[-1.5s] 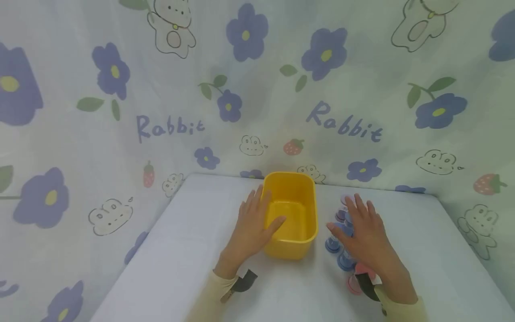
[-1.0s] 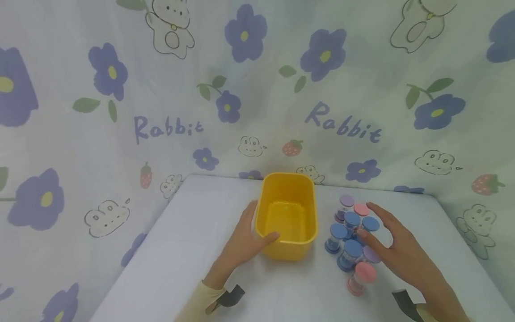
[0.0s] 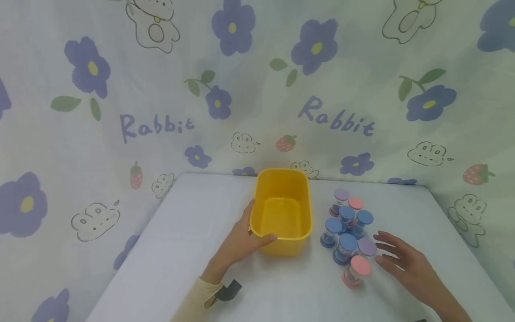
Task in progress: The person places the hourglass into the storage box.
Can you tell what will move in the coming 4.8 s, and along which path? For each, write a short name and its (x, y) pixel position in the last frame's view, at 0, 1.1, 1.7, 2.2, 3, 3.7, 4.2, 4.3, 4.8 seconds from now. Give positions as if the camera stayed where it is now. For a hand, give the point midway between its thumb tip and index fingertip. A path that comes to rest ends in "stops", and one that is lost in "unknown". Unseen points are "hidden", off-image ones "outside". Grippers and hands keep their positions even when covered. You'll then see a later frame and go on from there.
purple hourglass: (363, 250) (363, 251) (365, 251) (374, 239) (359, 208) (337, 186) (317, 181) (314, 180) (297, 177)
right hand: (368, 244) (360, 251) (362, 249) (374, 233) (360, 202) (335, 176) (312, 171) (308, 170) (290, 167)

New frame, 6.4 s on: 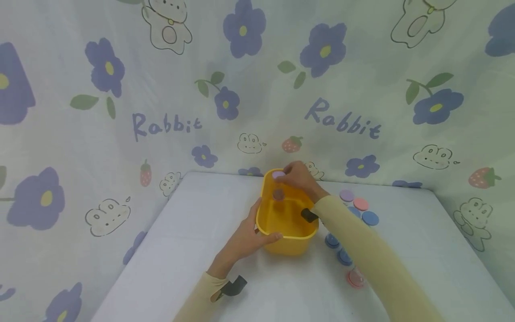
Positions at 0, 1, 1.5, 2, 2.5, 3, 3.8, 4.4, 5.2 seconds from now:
purple hourglass: (278, 185) (276, 195) stops
right hand: (270, 177) (266, 187) (268, 182) (267, 164) (301, 170) (340, 191) (377, 234) (361, 257) (356, 266)

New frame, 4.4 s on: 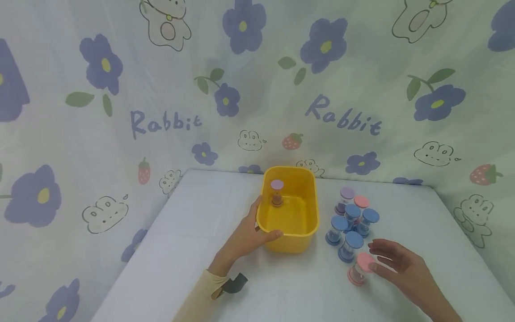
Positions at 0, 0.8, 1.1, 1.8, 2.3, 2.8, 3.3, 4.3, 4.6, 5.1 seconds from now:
pink hourglass: (361, 269) (363, 269) (362, 270) (365, 272) (363, 255) (350, 232) (333, 212) (299, 191) (293, 188) (282, 189)
right hand: (362, 254) (356, 263) (356, 264) (359, 263) (364, 246) (348, 218) (326, 198) (290, 180) (282, 178) (269, 179)

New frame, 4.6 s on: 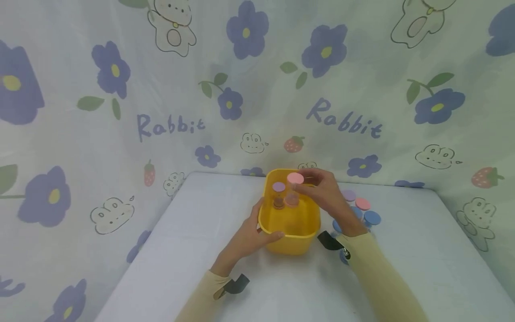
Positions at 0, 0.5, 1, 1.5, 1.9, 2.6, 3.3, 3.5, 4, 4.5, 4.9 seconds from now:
pink hourglass: (294, 189) (283, 189) (279, 189) (277, 192) (277, 196) (276, 206) stops
right hand: (284, 179) (271, 181) (269, 181) (266, 183) (264, 188) (266, 200) (267, 203) (267, 203) (273, 188) (293, 185) (320, 192)

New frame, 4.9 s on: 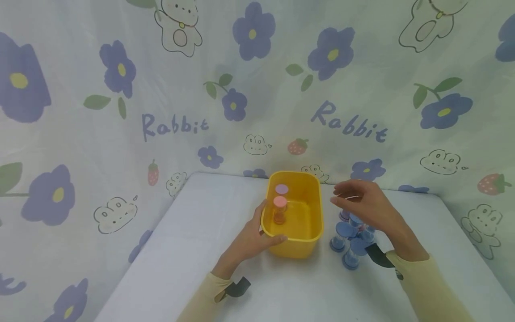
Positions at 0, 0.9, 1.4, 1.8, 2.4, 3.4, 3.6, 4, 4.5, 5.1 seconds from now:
blue hourglass: (354, 254) (354, 254) (354, 254) (354, 253) (355, 254) (363, 252) (365, 248) (353, 232) (328, 213) (297, 211)
right hand: (325, 195) (352, 225) (353, 239) (349, 246) (348, 247) (355, 244) (357, 239) (342, 216) (315, 198) (285, 199)

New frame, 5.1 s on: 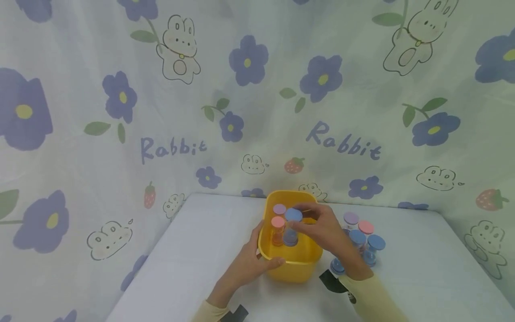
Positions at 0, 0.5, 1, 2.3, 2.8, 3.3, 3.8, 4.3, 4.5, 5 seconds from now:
blue hourglass: (291, 227) (283, 233) (280, 238) (276, 242) stops
right hand: (282, 217) (271, 224) (268, 230) (265, 239) (265, 240) (274, 226) (320, 215) (363, 221) (372, 226) (373, 238)

